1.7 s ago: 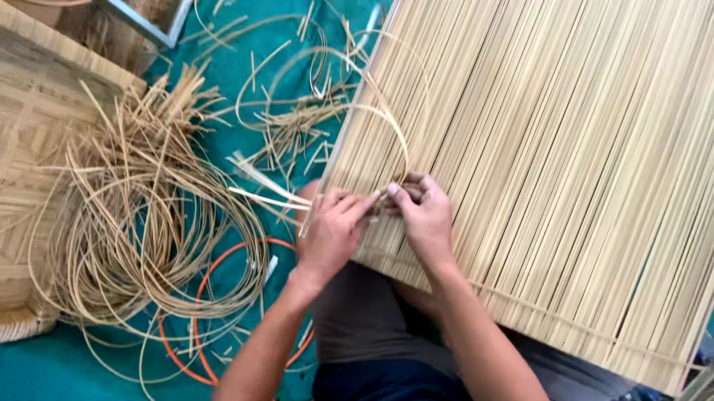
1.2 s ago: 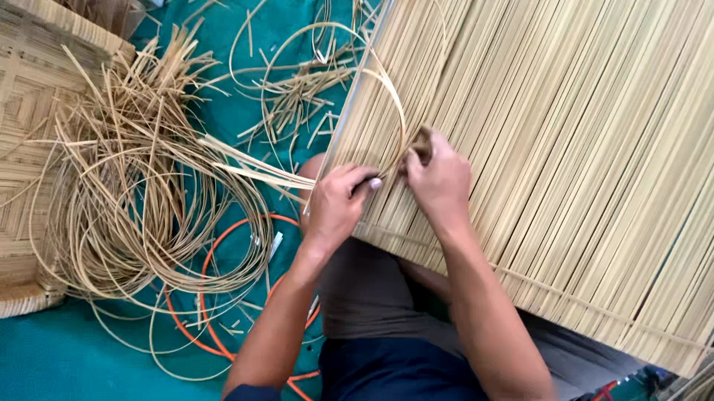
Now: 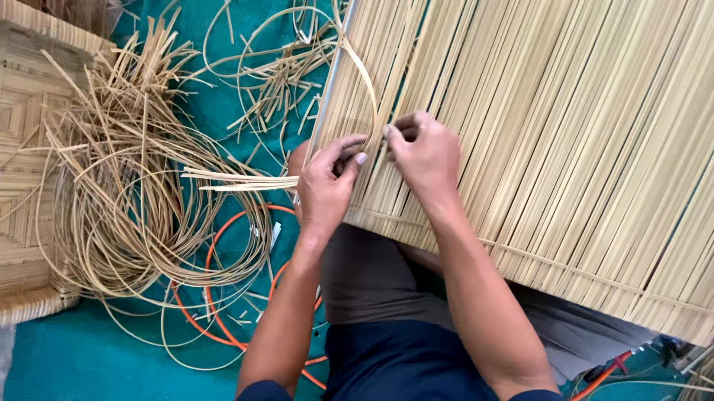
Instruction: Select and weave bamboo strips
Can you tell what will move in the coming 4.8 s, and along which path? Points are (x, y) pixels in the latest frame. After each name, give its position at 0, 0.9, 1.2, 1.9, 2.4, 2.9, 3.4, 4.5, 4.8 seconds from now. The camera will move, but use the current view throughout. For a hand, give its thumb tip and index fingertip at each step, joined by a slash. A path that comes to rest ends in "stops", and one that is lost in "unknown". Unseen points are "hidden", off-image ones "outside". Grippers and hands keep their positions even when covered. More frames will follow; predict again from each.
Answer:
bunch of a few thin bamboo weaving strips: (374, 117) (435, 182) (415, 152) (437, 150) (441, 158) (493, 189) (515, 193) (543, 218) (585, 235)
left hand: (364, 156)/(365, 138) (372, 194)/(388, 171) (382, 199)/(398, 184) (410, 185)/(417, 166) (422, 192)/(432, 177) (420, 201)/(437, 201) (491, 222)/(496, 206) (490, 227)/(503, 224) (552, 227)/(566, 217)
right hand: (385, 137)/(389, 130) (437, 172)/(446, 152) (396, 167)/(423, 126) (425, 160)/(432, 143) (450, 159)/(458, 142) (487, 181)/(510, 142) (532, 184)/(531, 171) (553, 210)/(583, 159) (598, 208)/(614, 188)

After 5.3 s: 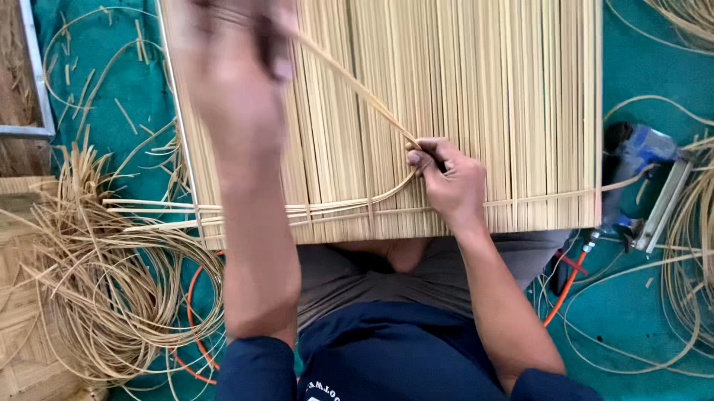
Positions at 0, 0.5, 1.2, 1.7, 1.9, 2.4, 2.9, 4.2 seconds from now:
bunch of a few thin bamboo weaving strips: (407, 180) (421, 175) (425, 162) (459, 181) (483, 171) (482, 167) (451, 185) (453, 185)
left hand: outside/(271, 3) (415, 190)/(421, 167) (419, 173)/(415, 152) (443, 187)/(434, 186) (477, 186)/(486, 164) (481, 165)/(488, 143) (431, 212)/(443, 200) (443, 198)/(464, 193)
right hand: (412, 155)/(413, 144) (421, 146)/(426, 142) (437, 139)/(440, 134) (490, 140)/(503, 110) (507, 134)/(511, 114) (510, 140)/(512, 128) (508, 124)/(507, 120) (501, 126)/(505, 121)

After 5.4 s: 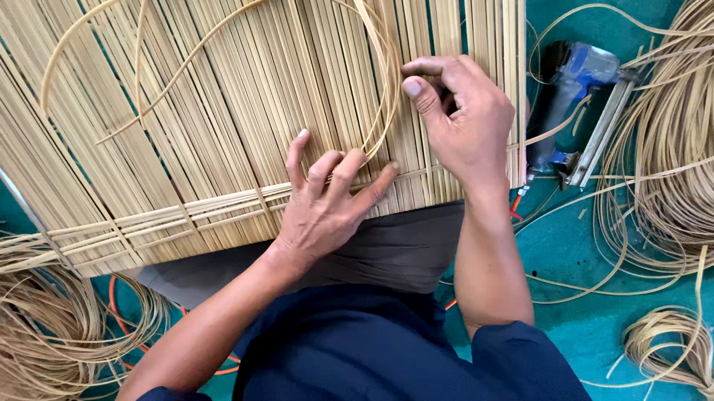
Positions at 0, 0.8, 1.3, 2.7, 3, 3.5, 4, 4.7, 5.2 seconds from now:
bunch of a few thin bamboo weaving strips: (368, 156) (363, 160) (356, 167) (349, 182) (337, 182) (340, 184) (369, 180) (363, 179) (334, 168)
left hand: (361, 176)/(390, 167) (384, 170)/(406, 161) (379, 171)/(424, 160) (395, 151)/(407, 129) (395, 149)/(404, 133) (388, 160)/(415, 143) (489, 150)/(503, 117) (488, 140)/(511, 108) (459, 132)/(479, 109)
right hand: (410, 75)/(406, 72) (413, 73)/(405, 72) (419, 80)/(408, 74) (424, 84)/(426, 57) (397, 82)/(398, 48) (434, 89)/(446, 83) (547, 76)/(523, 68) (533, 82)/(528, 82) (559, 53)/(622, 11)

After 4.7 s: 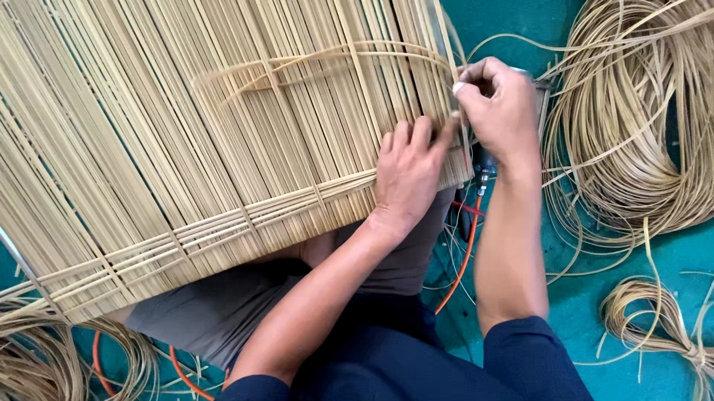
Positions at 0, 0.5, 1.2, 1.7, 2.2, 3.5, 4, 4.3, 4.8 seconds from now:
bunch of a few thin bamboo weaving strips: (340, 186) (318, 185) (370, 170) (366, 167) (378, 158) (340, 160) (338, 164) (339, 167) (344, 178)
left hand: (437, 139)/(449, 110) (414, 136)/(426, 116) (154, 247)/(149, 225) (27, 324)/(41, 316) outside/(9, 316) (5, 307)/(3, 300) (17, 298)/(22, 273) unknown
right hand: (463, 90)/(459, 91) (482, 70)/(521, 35) (363, 99)/(359, 91) unknown

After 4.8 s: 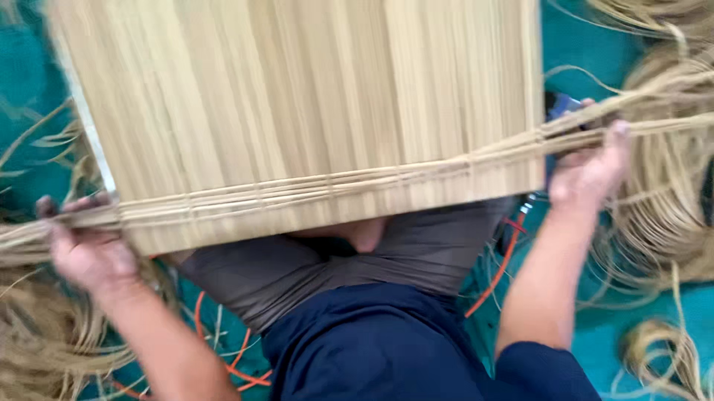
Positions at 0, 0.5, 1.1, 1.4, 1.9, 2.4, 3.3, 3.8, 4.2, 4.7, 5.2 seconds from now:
bunch of a few thin bamboo weaving strips: (385, 176) (388, 181) (372, 186) (275, 198) stops
handful of long curved bamboo strips: hidden hidden hidden hidden hidden hidden hidden (147, 300) (151, 293) (157, 289) (157, 288)
loose coiled bundle of cut bamboo strips: (45, 329) (45, 329) (45, 329) (45, 329) outside outside outside outside outside stops
left hand: (43, 224)/(39, 210) (47, 243)/(60, 228) (102, 237)/(86, 222) (112, 302)/(102, 296) (141, 323)/(137, 332) (132, 325)/(136, 334) (122, 330)/(123, 337) (143, 322)/(143, 322) (139, 321)/(139, 320) (134, 321)/(137, 320) (142, 320)/(139, 321)
right hand: (606, 124)/(600, 111) (587, 134)/(581, 141) (445, 156)/(444, 147) (213, 288)/(197, 291) (147, 318)/(141, 307) (143, 310)/(148, 300) (155, 306)/(147, 281) (142, 311)/(144, 306) (140, 310)/(144, 305) (137, 314)/(141, 302) (142, 307)/(143, 302)

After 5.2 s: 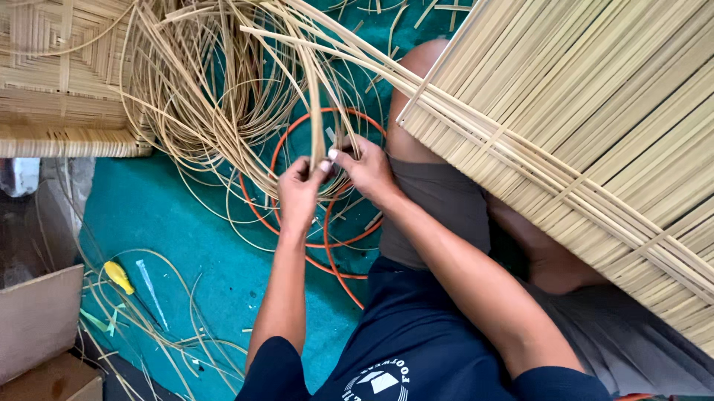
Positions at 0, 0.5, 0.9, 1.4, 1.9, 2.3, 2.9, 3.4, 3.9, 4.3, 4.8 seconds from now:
handful of long curved bamboo strips: (354, 148) (353, 154) (355, 155) (355, 156) (355, 155) (353, 150) (558, 213) (586, 211) (600, 142) (612, 49) (567, 91)
loose coiled bundle of cut bamboo strips: (212, 87) (219, 89) (226, 90) (223, 90) (223, 92) (221, 94) (247, 90) stops
left hand: (332, 168)/(329, 167) (335, 171)/(328, 168) (331, 167)/(328, 164) (332, 168)/(328, 168) (331, 169)/(328, 167) (323, 161)/(329, 162) (325, 170)/(319, 147) (537, 121)/(532, 43) (619, 181)/(629, 198) (670, 37)/(691, 64) (579, 106)/(624, 88)
right hand: (333, 153)/(334, 149) (325, 158)/(328, 149) (331, 156)/(331, 150) (331, 156)/(332, 149) (332, 156)/(331, 151) (339, 153)/(336, 151) (549, 207)/(525, 218) (566, 247)/(541, 259) (652, 181)/(571, 167) (551, 231)/(531, 234) (558, 227)/(538, 212)

